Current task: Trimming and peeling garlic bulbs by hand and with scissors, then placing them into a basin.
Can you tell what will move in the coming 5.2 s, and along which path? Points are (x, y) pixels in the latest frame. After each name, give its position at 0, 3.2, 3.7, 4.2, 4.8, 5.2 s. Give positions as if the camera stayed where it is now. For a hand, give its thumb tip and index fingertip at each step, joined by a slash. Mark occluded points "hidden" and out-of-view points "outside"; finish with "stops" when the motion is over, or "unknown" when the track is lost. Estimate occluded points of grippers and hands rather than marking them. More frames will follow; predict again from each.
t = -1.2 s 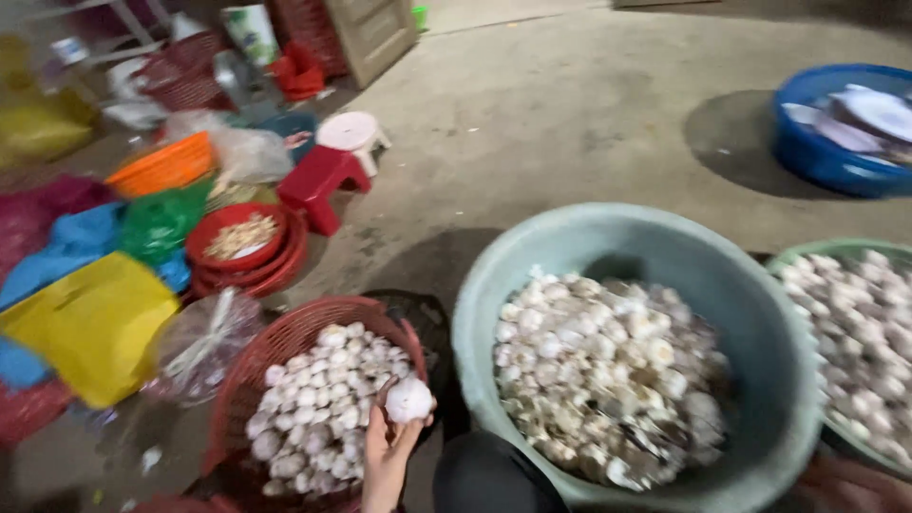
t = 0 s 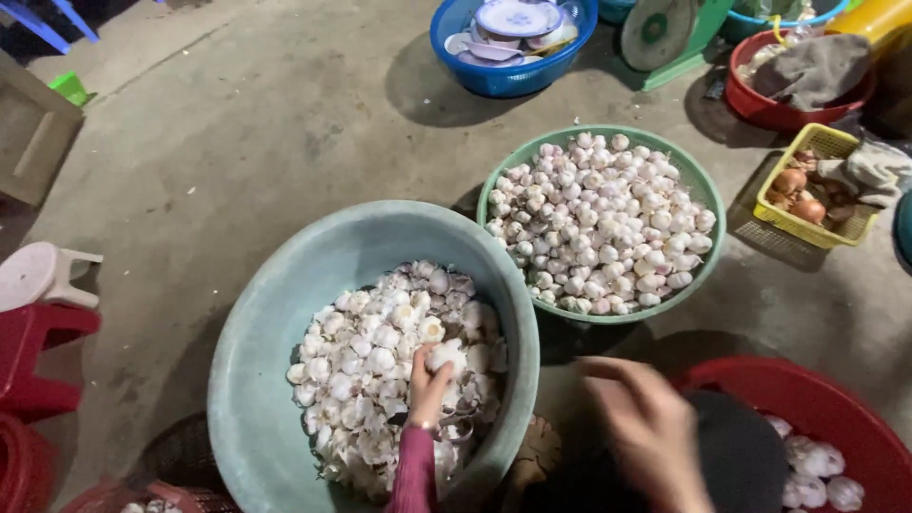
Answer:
white garlic bulb: hidden (398, 447) (325, 508) hidden hidden hidden
left hand: (447, 368)/(438, 348) outside/(286, 502) outside/(310, 508) outside (369, 468)/(343, 425) (358, 461)/(361, 436)
right hand: (596, 390)/(590, 365) (398, 414)/(384, 426) (395, 435)/(410, 442) (381, 468)/(374, 461) (385, 432)/(373, 420) (366, 464)/(346, 424)

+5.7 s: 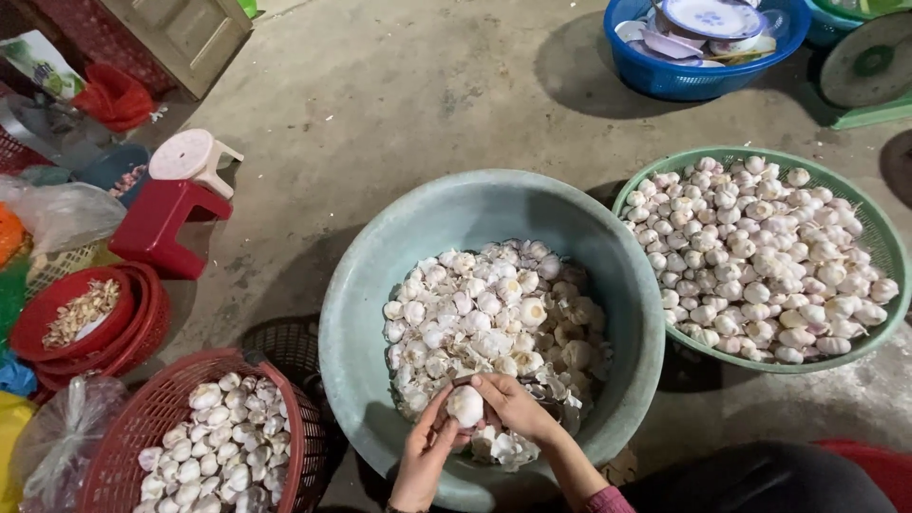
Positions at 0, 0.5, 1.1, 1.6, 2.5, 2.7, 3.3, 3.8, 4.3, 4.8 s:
white garlic bulb: (465, 406) (449, 405) (453, 418) (214, 422) (184, 416) stops
white garlic bulb: hidden hidden hidden hidden (467, 414) (461, 432) hidden hidden hidden hidden
left hand: (457, 424)/(452, 386) (453, 421)/(444, 392) (457, 430)/(451, 395) (292, 450)/(310, 411) (477, 427)/(465, 393) (447, 408)/(479, 401) (337, 489)/(356, 469) (418, 441)/(410, 419) (480, 427)/(466, 390) (470, 416)/(471, 399)
right hand: (474, 382)/(460, 395) (465, 416)/(455, 409) (471, 417)/(466, 416) (485, 439)/(485, 427) (473, 382)/(484, 407) (485, 372)/(491, 382) (504, 401)/(498, 392) (465, 423)/(481, 411) (479, 383)/(480, 391) (488, 376)/(479, 403)

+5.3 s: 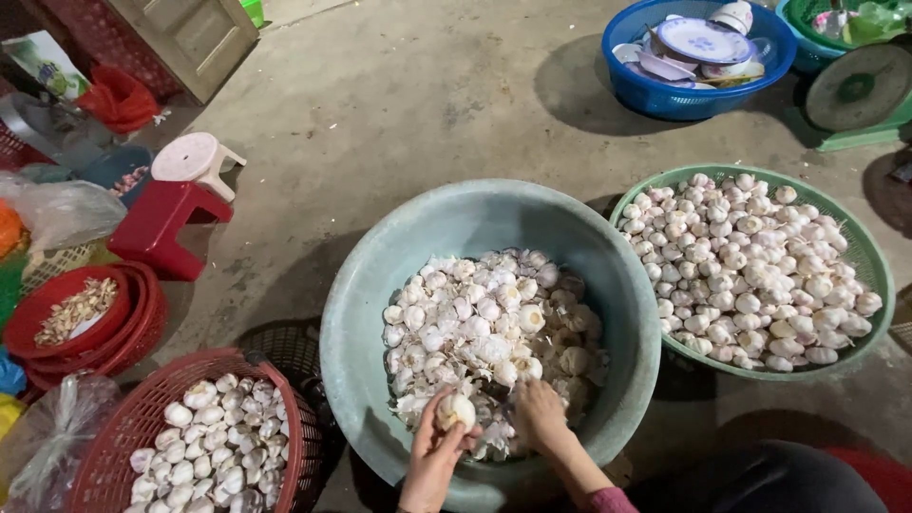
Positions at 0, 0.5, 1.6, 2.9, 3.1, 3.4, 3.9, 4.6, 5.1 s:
white garlic bulb: (456, 413) (434, 407) hidden (424, 382) (428, 386) (425, 392) (428, 391) (470, 419) (472, 430)
metal scissors with purple handles: hidden hidden (510, 399) (471, 409) (474, 407) (476, 411) (478, 415) (474, 383) (474, 383)
left hand: (464, 429)/(454, 388) (429, 419)/(436, 396) (481, 405)/(478, 405) (415, 395)/(425, 371) (416, 394)/(412, 372) (420, 394)/(411, 373) (424, 394)/(414, 380) (453, 401)/(473, 406) (451, 403)/(476, 411)
right hand: (512, 406)/(513, 393) (516, 422)/(527, 413) (502, 396)/(515, 399) (470, 450)/(503, 404) (472, 447)/(505, 400) (469, 446)/(502, 410) (473, 437)/(510, 443) (492, 430)/(481, 400) (501, 430)/(491, 417)

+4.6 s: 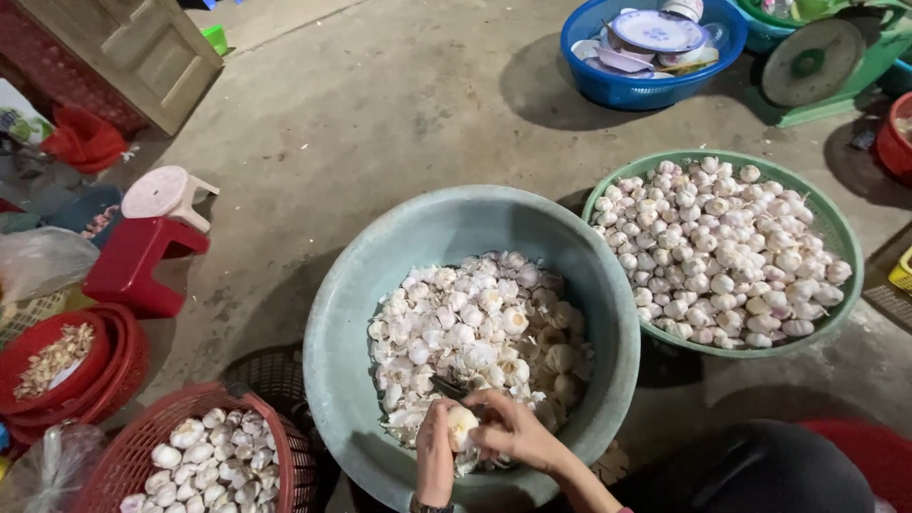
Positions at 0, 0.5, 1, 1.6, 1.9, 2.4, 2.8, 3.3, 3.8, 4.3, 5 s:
white garlic bulb: (459, 426) (461, 437) (476, 439) (470, 405) (479, 417) (479, 419) (477, 420) (482, 418) (471, 410) (482, 421) (460, 417)
left hand: (440, 410)/(462, 413) (440, 412)/(465, 417) (456, 419)/(469, 421) (456, 411)/(463, 405) (469, 415)/(477, 394) (473, 419)/(475, 395) (466, 417)/(470, 396) (469, 419)/(474, 399) (458, 418)/(458, 392) (469, 424)/(467, 406) (466, 443)/(453, 396)
right hand: (480, 435)/(468, 406) (489, 434)/(478, 422) (481, 409)/(480, 417) (492, 404)/(488, 409) (489, 405)/(478, 401) (485, 409)/(480, 407) (487, 407)/(480, 409) (490, 418)/(487, 413) (505, 395)/(500, 396) (496, 400)/(489, 412) (483, 440)/(472, 409)

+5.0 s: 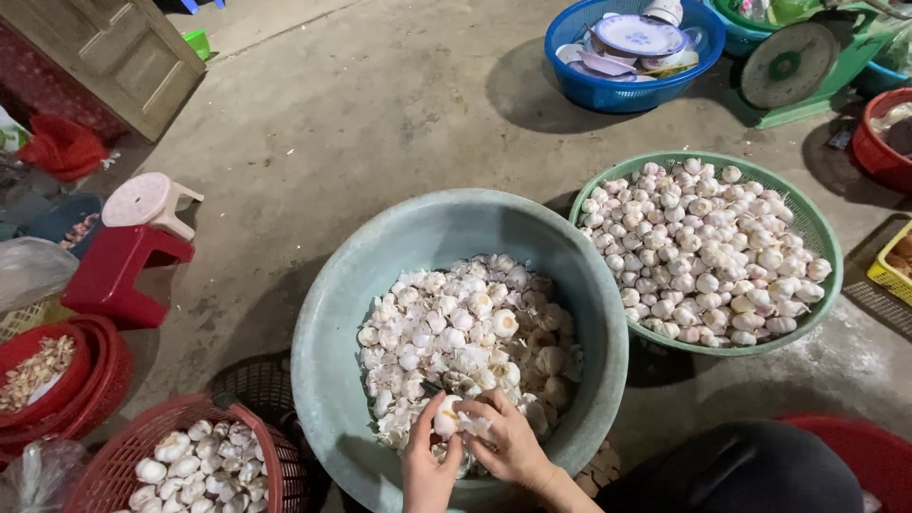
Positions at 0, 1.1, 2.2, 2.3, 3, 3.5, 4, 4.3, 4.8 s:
white garlic bulb: (449, 419) (456, 440) (461, 465) (460, 468) (454, 455) (461, 450) (470, 439) (457, 435) (459, 440)
left hand: (455, 444)/(441, 398) (442, 434)/(455, 414) (452, 440)/(461, 416) (454, 443)/(461, 418) (439, 422)/(449, 435) (441, 431)/(427, 399) (452, 419)/(476, 414) (440, 423)/(447, 418) (439, 423)/(453, 408)
right hand: (472, 441)/(461, 410) (468, 443)/(461, 422) (473, 452)/(468, 443) (471, 460)/(467, 446) (455, 429)/(457, 435) (453, 430)/(454, 436) (474, 407)/(464, 413) (474, 413)/(474, 437) (455, 433)/(464, 454)

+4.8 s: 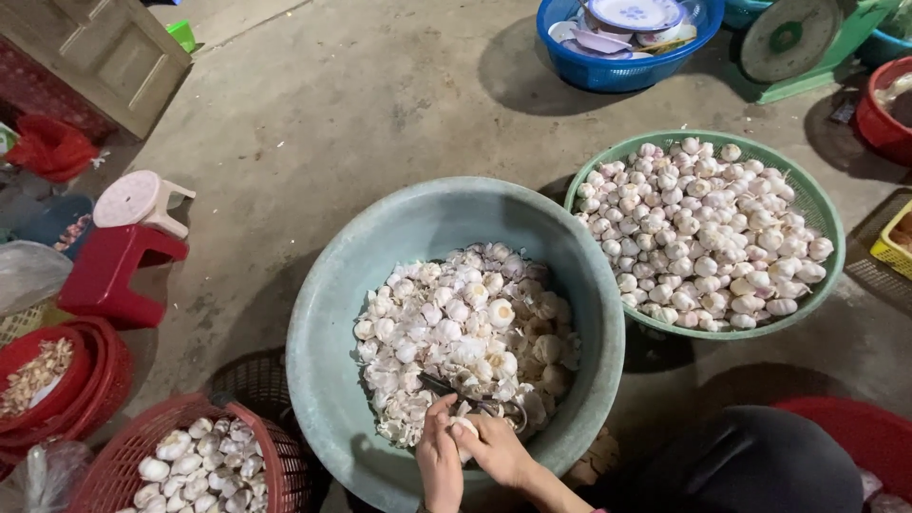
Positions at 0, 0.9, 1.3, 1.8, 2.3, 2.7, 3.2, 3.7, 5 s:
white garlic bulb: (462, 433) (457, 424) (458, 423) (464, 427) (449, 420) (465, 426) (346, 417) hidden hidden
left hand: (441, 417)/(455, 401) (439, 414)/(452, 405) (442, 420)/(448, 391) (444, 418)/(461, 393) (428, 417)/(439, 395) (446, 418)/(463, 401) (336, 432)/(331, 410) (420, 393)/(404, 366) (453, 408)/(448, 384)
right hand: (457, 427)/(467, 447) (478, 402)/(485, 413) (471, 406)/(471, 416) (475, 399)/(477, 413) (467, 423)/(471, 427) (481, 423)/(484, 417) (495, 425)/(490, 402) (486, 427)/(486, 401) (481, 398)/(469, 398)

